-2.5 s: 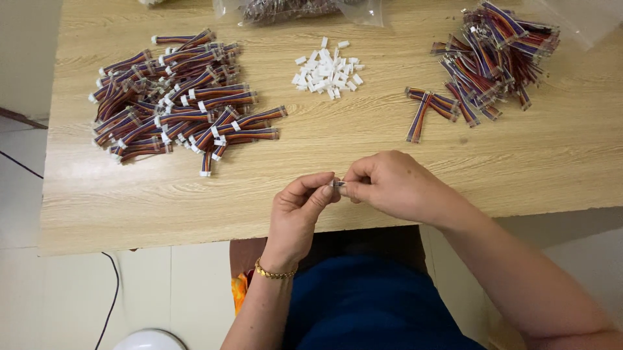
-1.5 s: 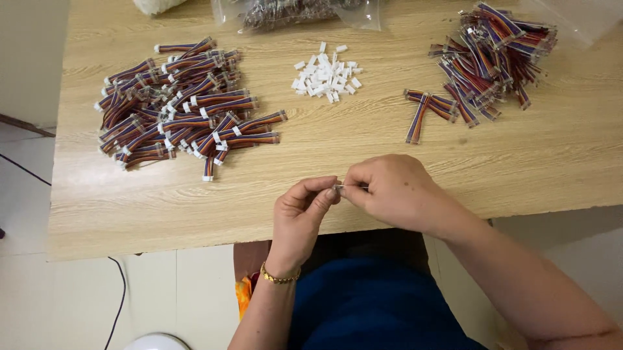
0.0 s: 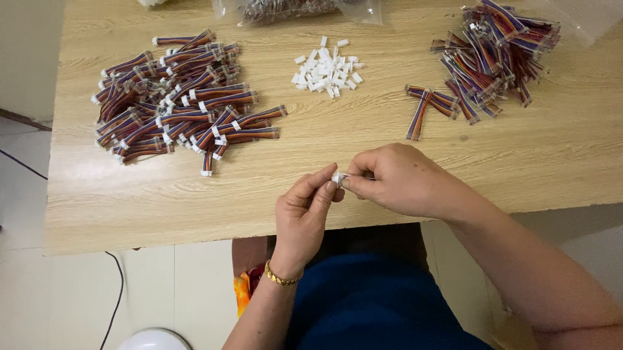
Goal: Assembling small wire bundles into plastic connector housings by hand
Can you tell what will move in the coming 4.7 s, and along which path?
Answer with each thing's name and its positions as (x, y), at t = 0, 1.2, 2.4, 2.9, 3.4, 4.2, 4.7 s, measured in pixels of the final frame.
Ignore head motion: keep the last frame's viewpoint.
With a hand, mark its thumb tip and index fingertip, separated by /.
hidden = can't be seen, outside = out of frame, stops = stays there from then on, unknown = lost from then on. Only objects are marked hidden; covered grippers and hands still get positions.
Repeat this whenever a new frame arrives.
white plastic connector housing: (337, 178) (336, 174) (341, 167) stops
left hand: (333, 184)/(334, 166) (344, 179)/(339, 163) (334, 173)/(339, 155) stops
right hand: (351, 182)/(357, 189) (345, 189)/(344, 170) (357, 178)/(354, 183) stops

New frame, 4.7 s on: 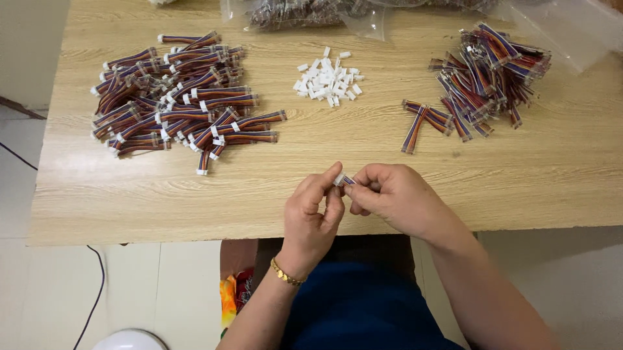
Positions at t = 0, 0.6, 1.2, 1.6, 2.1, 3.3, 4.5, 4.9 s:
multicolored ribbon wire bundle: (349, 182) (350, 181) (348, 185) (350, 181) (344, 184) (339, 184) stops
left hand: (333, 189)/(338, 163) (335, 192)/(338, 165) (336, 186)/(337, 169) (333, 193)/(336, 166) (332, 183)/(336, 169) (331, 181)/(341, 183) (327, 181)/(331, 171) (326, 182)/(331, 173)
right hand: (349, 190)/(350, 196) (350, 189)/(349, 194) (344, 192)/(345, 198) (342, 188)/(345, 195) (339, 190)/(340, 195) (338, 193)/(342, 173) (346, 184)/(341, 191) (346, 184)/(343, 192)

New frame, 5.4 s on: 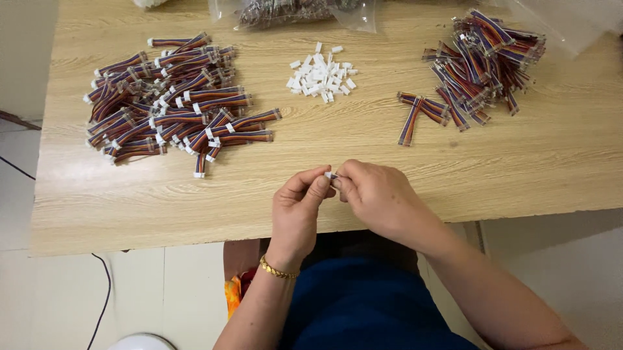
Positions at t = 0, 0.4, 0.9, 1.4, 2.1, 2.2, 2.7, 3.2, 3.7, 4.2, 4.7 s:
multicolored ribbon wire bundle: (335, 176) (338, 177) (346, 166) (224, 119) (230, 117) stops
white plastic connector housing: (328, 175) (331, 177) (307, 162) (265, 148) (206, 129) stops
multicolored ribbon wire bundle: (411, 122) (411, 122) (411, 122) (415, 115) (438, 101) (441, 103) (430, 107) (355, 72) (371, 76) (378, 77) (407, 92)
multicolored ribbon wire bundle: (427, 103) (427, 103) (427, 103) (427, 103) (425, 100) (423, 101) (406, 111) (420, 107) (427, 98) stops
multicolored ribbon wire bundle: (431, 114) (431, 114) (431, 114) (431, 114) (417, 108) (415, 107) (413, 118) stops
left hand: (323, 178)/(325, 167) (330, 180)/(331, 168) (301, 163)/(306, 153) (218, 128)/(213, 125) (345, 151)/(346, 133) (368, 146)/(366, 117) (399, 132)/(403, 127) (340, 112)/(347, 110) (360, 133)/(367, 127) (363, 133)/(367, 137) (361, 152)/(367, 158)
right hand: (340, 181)/(345, 189) (344, 179)/(347, 189) (385, 129)/(379, 131) (404, 142)/(415, 141) (422, 115)/(425, 113) (423, 117)/(428, 114) (424, 107)/(408, 118) (382, 152)/(384, 142) (367, 96)/(370, 100) (369, 108)/(367, 108) (398, 105)/(394, 115)

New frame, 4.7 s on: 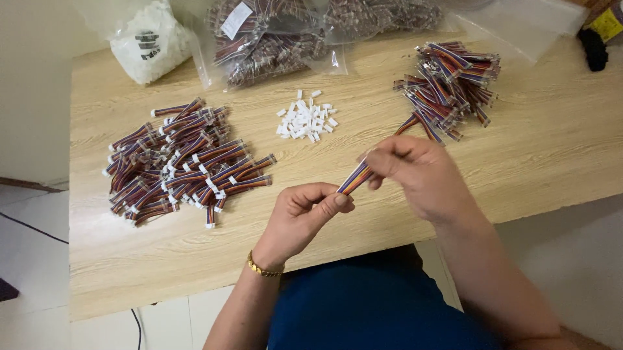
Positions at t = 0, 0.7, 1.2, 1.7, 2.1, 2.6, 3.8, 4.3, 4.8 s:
multicolored ribbon wire bundle: (355, 178) (340, 198) (333, 194) (345, 188) (344, 181) (345, 179) (347, 163) (335, 186) (328, 202)
white plastic connector housing: hidden hidden hidden hidden hidden hidden (314, 173) (315, 185) (314, 194)
left hand: (344, 197)/(351, 201) (330, 204)/(330, 208) (319, 194)/(324, 198) (319, 170)/(328, 183) (330, 169)/(335, 168) (327, 163)/(334, 165) (313, 176)/(316, 165) (310, 189)/(314, 174) (307, 193)/(319, 178)
right hand: (369, 155)/(367, 162) (347, 191)/(343, 198) (347, 197)/(348, 205) (339, 189)/(340, 197) (338, 188)/(339, 194) (337, 179)/(338, 186) (338, 164)/(340, 174) (332, 186)/(332, 194) (333, 208)/(336, 217)

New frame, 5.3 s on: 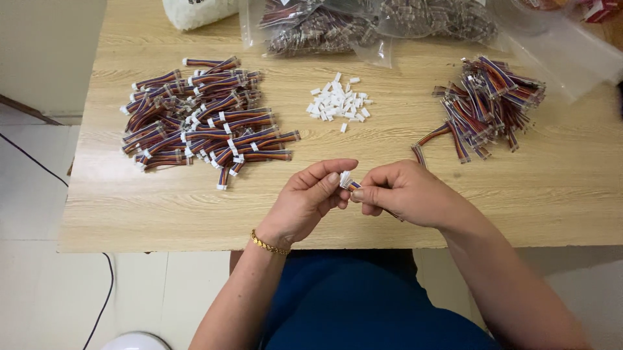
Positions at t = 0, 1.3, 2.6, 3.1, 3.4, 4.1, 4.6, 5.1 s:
right hand: (358, 195)/(359, 204) (365, 196)/(367, 206) (367, 195)/(367, 205) (363, 187)/(363, 196) (367, 188)/(366, 196) stops

